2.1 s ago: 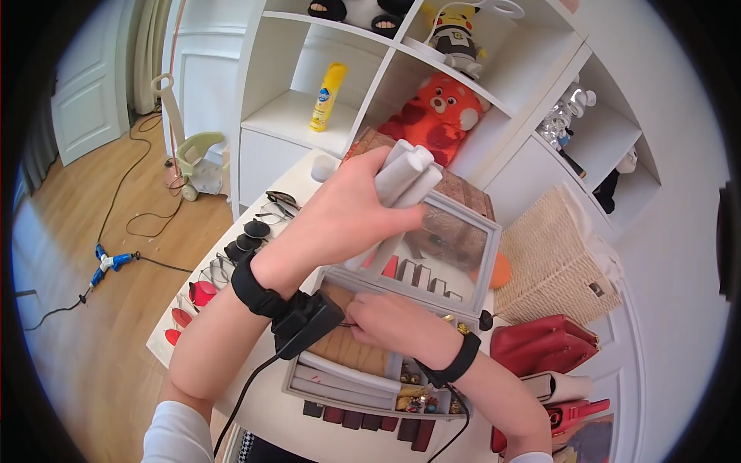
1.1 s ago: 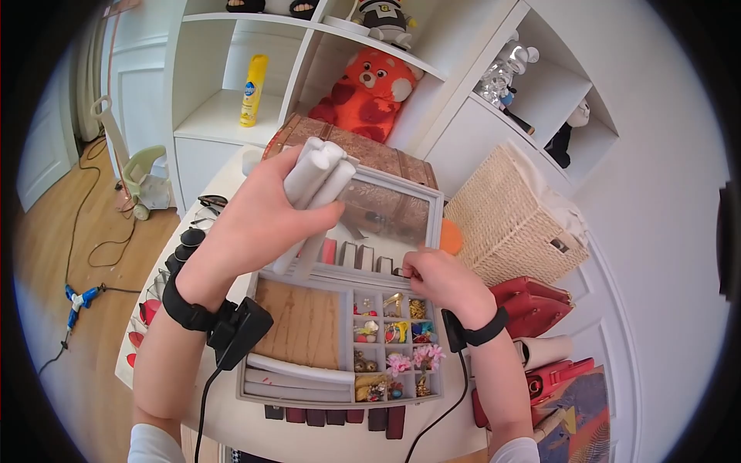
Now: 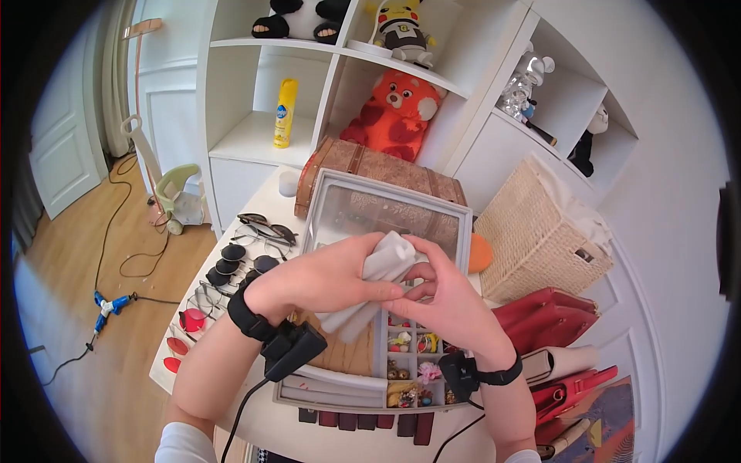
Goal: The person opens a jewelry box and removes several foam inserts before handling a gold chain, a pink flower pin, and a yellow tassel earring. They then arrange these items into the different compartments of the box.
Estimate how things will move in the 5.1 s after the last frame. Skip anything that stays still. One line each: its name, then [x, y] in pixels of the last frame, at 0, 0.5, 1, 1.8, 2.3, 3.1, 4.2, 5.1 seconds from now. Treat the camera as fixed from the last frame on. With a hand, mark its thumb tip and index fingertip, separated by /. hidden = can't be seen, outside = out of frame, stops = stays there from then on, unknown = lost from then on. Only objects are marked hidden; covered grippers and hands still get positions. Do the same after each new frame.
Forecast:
bundle of grey foam rolls: [373, 284] [369, 339] [331, 337] [342, 328] stops
grey foam ring roll: [333, 390] [333, 390] [333, 390] [333, 390] [342, 390] [334, 398] [316, 309] [285, 252]
grey foam ring roll: [332, 399] [332, 399] [332, 399] [332, 399] [343, 400] [335, 407] [334, 310] [307, 255]
left hand: [409, 289]/[401, 257] [356, 364]/[366, 330] [332, 292]/[331, 274] [305, 344]/[304, 330] [334, 397]/[333, 386] [361, 425]/[342, 389] [348, 331]/[345, 308] [326, 258]/[332, 254]
right hand: [388, 299]/[403, 244] [395, 363]/[382, 310] [357, 393]/[341, 320] [401, 343]/[390, 315] [448, 331]/[440, 310] [470, 336]/[470, 320] outside/[472, 451] outside/[367, 461]

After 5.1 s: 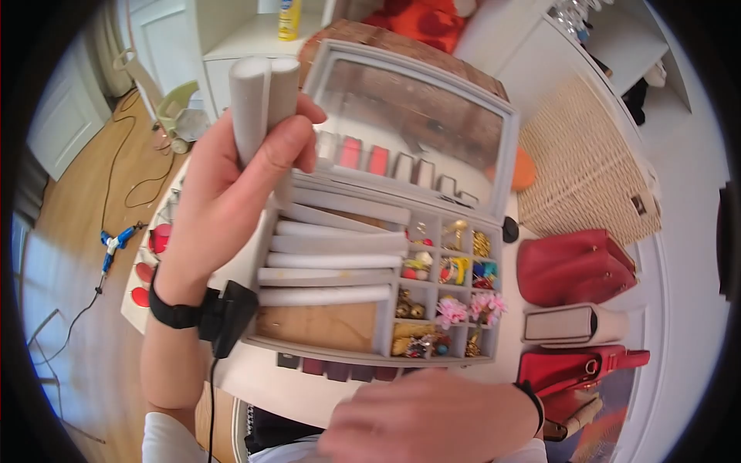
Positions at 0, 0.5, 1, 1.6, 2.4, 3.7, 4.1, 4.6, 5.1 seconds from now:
grey foam ring roll: [282, 127] [259, 124] [264, 129] [261, 125] [260, 128] [262, 125] [271, 127] stops
grey foam ring roll: [324, 295] [324, 295] [324, 295] [324, 295] [324, 295] [314, 292] [313, 302] [309, 295] [301, 330]
left hand: [298, 120]/[317, 121] [254, 93]/[290, 100] [255, 95]/[289, 103] [252, 94]/[283, 106] [258, 96]/[284, 112] [259, 96]/[279, 117] [265, 102]/[291, 113] [264, 98]/[282, 122] [267, 102]/[283, 127]
right hand: outside/[348, 448] [325, 331]/[272, 317] [352, 336]/[286, 320] [322, 335]/[259, 312] [312, 335]/[297, 335] [351, 320]/[333, 290] [345, 319]/[335, 300] [324, 314]/[329, 294] [313, 339]/[314, 321]

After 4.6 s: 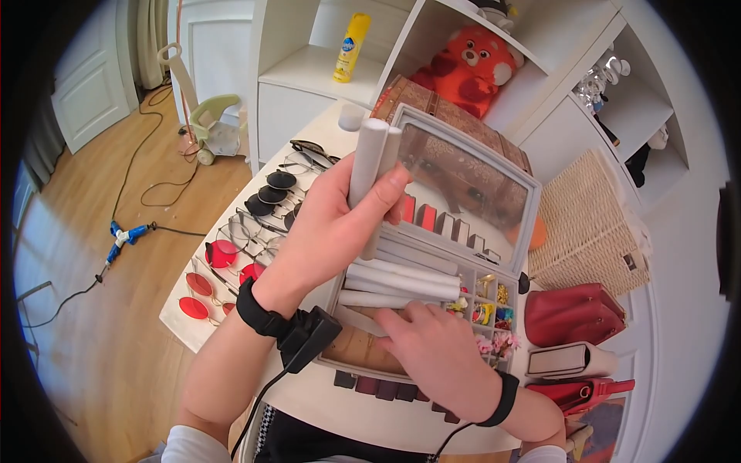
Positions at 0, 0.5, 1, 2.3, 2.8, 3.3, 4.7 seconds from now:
grey foam ring roll: [368, 325] [363, 355] [360, 352] [377, 363] stops
grey foam ring roll: hidden [397, 298] [397, 298] [397, 298] [389, 301] [383, 341] [383, 350]
left hand: [408, 173]/[399, 188] [409, 176]/[400, 192] [410, 176]/[400, 194] [411, 182]/[403, 197] [408, 179]/[403, 192] [409, 181]/[407, 192] [413, 187]/[401, 200]
right hand: [388, 341]/[395, 325] [378, 361]/[381, 347] [379, 359]/[381, 344] [414, 344]/[420, 333] [422, 320]/[428, 304] [403, 356]/[409, 335] [413, 315]/[412, 305]

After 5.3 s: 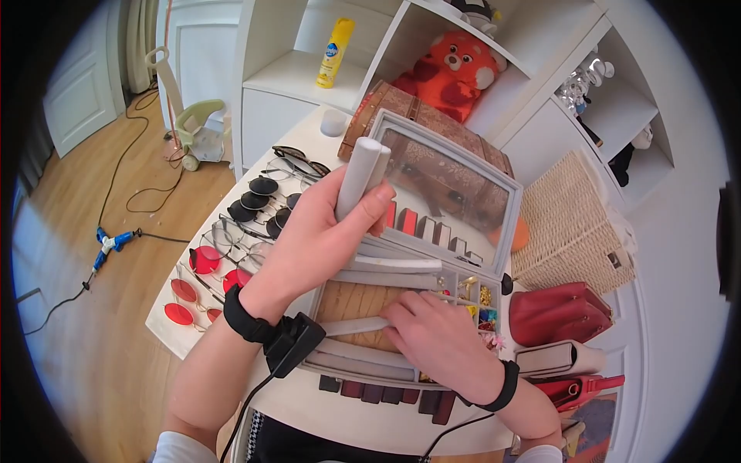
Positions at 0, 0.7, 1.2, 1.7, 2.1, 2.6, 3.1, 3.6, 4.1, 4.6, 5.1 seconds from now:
grey foam ring roll: [362, 325] [362, 337] [356, 335] [353, 337] [367, 341] stops
grey foam ring roll: [384, 279] [384, 279] [384, 279] [384, 279] [376, 287] [372, 322] [374, 324] [370, 325] stops
grey foam ring roll: [391, 265] [391, 265] [391, 265] [391, 265] [391, 265] [391, 265] [391, 265] [391, 265] [391, 265] [375, 281] [373, 289]
right hand: [392, 333]/[391, 316] [381, 344]/[382, 331] [361, 345]/[351, 326] [365, 341]/[342, 326] [404, 302]/[403, 287] [390, 335]/[392, 319] [395, 325]/[393, 313] [384, 334]/[384, 322] [383, 335]/[384, 324] [419, 285]/[413, 277] [405, 299]/[412, 280]

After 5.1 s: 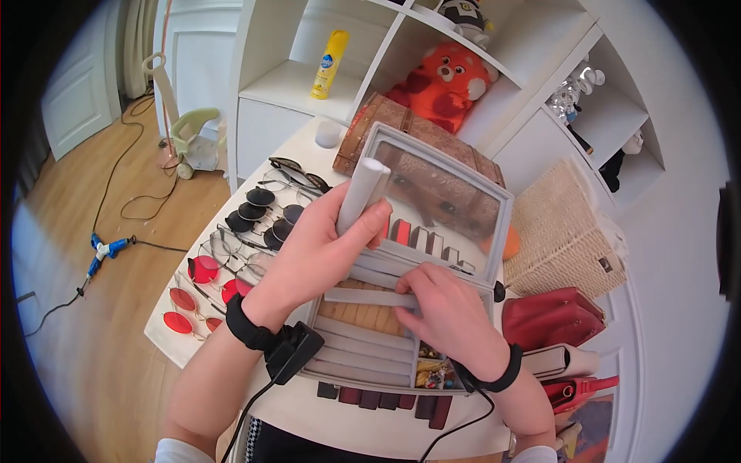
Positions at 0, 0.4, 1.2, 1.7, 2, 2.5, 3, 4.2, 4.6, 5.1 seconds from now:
grey foam ring roll: [370, 297] [365, 312] [364, 321] [357, 319] [355, 322] [356, 325] [367, 325] stops
grey foam ring roll: hidden hidden [393, 281] [393, 281] [393, 281] [393, 281] [379, 280] [371, 297] [368, 312] [369, 313]
right hand: [400, 307]/[407, 289] [383, 325]/[383, 307] [389, 323]/[389, 316] [333, 311]/[341, 306] [333, 313]/[341, 312] [340, 311]/[346, 306] [393, 296]/[398, 285] [394, 310]/[389, 293] [386, 322]/[382, 305] [385, 320]/[379, 308]

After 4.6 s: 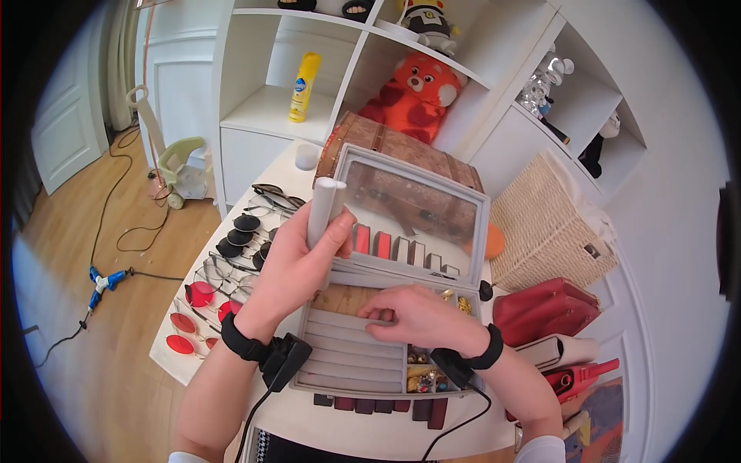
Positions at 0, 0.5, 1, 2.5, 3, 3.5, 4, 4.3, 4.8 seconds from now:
grey foam ring roll: [318, 226] [320, 227] [318, 225] [318, 226] [319, 237] [315, 235] [296, 218] stops
grey foam ring roll: [332, 229] [334, 231] [332, 228] [332, 232] [339, 241] [353, 238] [357, 261] [359, 296] [358, 300]
grey foam ring roll: [365, 279] [365, 279] [361, 279] [356, 311] stops
left hand: [349, 218]/[348, 230] [352, 221]/[350, 232] [349, 216]/[347, 228] [352, 218]/[348, 231] [344, 211]/[359, 224] [340, 209]/[357, 213] [329, 203]/[337, 205] [312, 197]/[317, 196] [320, 204]/[325, 202]
right hand: [372, 329]/[367, 314] [370, 328]/[365, 317] [386, 289]/[388, 276] [392, 315]/[387, 306] [378, 310]/[382, 298] [367, 285]/[367, 267] [383, 288]/[386, 266] [382, 310]/[385, 291] [376, 306]/[379, 295]

